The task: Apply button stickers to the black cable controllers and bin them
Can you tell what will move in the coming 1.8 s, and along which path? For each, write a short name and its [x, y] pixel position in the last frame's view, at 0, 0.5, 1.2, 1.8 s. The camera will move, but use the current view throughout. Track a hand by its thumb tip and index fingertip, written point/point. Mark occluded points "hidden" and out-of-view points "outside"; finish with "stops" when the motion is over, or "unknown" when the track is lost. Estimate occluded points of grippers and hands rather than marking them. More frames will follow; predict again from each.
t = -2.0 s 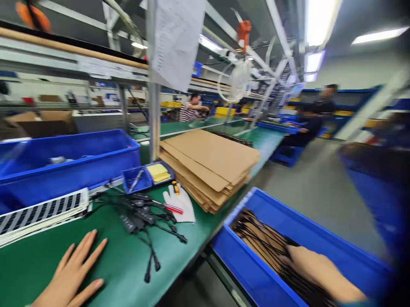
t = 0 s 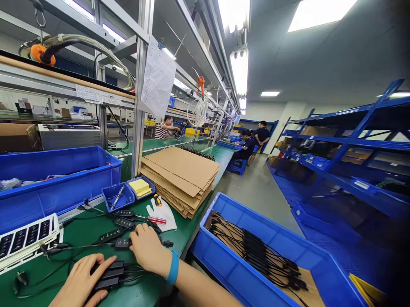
black cable controller: [124, 244] [112, 261] stops
black cable controller: [111, 235] [111, 235] [114, 252] [115, 255]
black cable controller: [124, 223] [124, 223] [121, 223] [112, 249]
left hand: [104, 285]/[113, 260] [105, 287]/[113, 253] [105, 289]/[109, 248] [105, 289]/[111, 248]
right hand: [128, 251]/[130, 243] [121, 244]/[118, 240] [125, 237]/[124, 233] [122, 230]/[119, 225]

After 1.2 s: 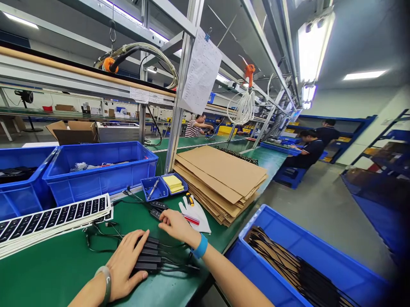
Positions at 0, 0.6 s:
black cable controller: [158, 215] [152, 237]
right hand: [161, 229]/[160, 224] [159, 222]/[156, 217]

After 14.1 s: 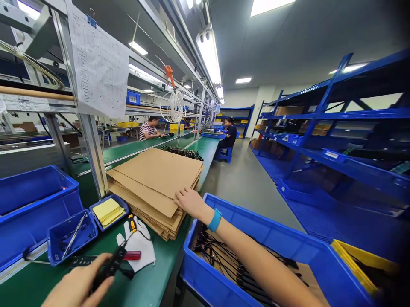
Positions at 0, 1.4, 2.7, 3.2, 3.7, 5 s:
black cable controller: [110, 266] [82, 294] stops
brown cardboard sheet: [160, 173] [203, 255] [229, 270] [282, 260] [340, 228] [265, 283]
left hand: [104, 275]/[105, 257] [164, 274]/[162, 256] [184, 282]/[182, 273] unknown
right hand: [175, 199]/[178, 198] [229, 192]/[233, 178] [253, 212]/[243, 211] [282, 187]/[294, 202] [294, 224]/[304, 223] outside/[242, 297]

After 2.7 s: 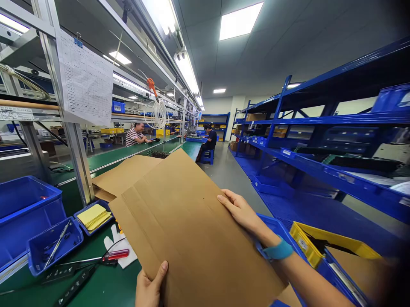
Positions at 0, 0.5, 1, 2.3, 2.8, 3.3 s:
brown cardboard sheet: [195, 235] [241, 231] [262, 194] [220, 244] [234, 246] [244, 223]
right hand: [217, 195]/[212, 197] [241, 177]/[249, 188] [242, 200]/[248, 199] [221, 282]/[215, 268] [265, 280]/[241, 255] [284, 195]/[286, 188]

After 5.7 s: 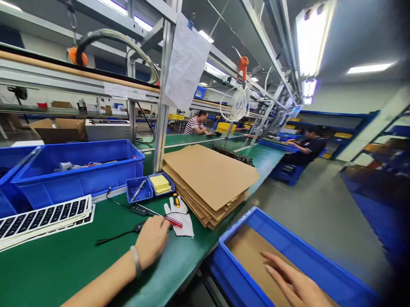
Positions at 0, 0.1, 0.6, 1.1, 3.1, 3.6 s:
black cable controller: [146, 226] [145, 223] [125, 233] [121, 232] [319, 287] [307, 276]
black cable controller: [140, 210] [140, 210] [137, 205] [144, 203] [323, 284] [311, 274]
left hand: [165, 236]/[169, 230] [148, 229]/[148, 222] [123, 235]/[130, 231] [125, 229]/[128, 232] unknown
right hand: [266, 268]/[258, 259] [223, 243]/[216, 237] [139, 212]/[137, 211] [146, 210]/[144, 194] [324, 291]/[316, 281] [317, 281]/[315, 280]

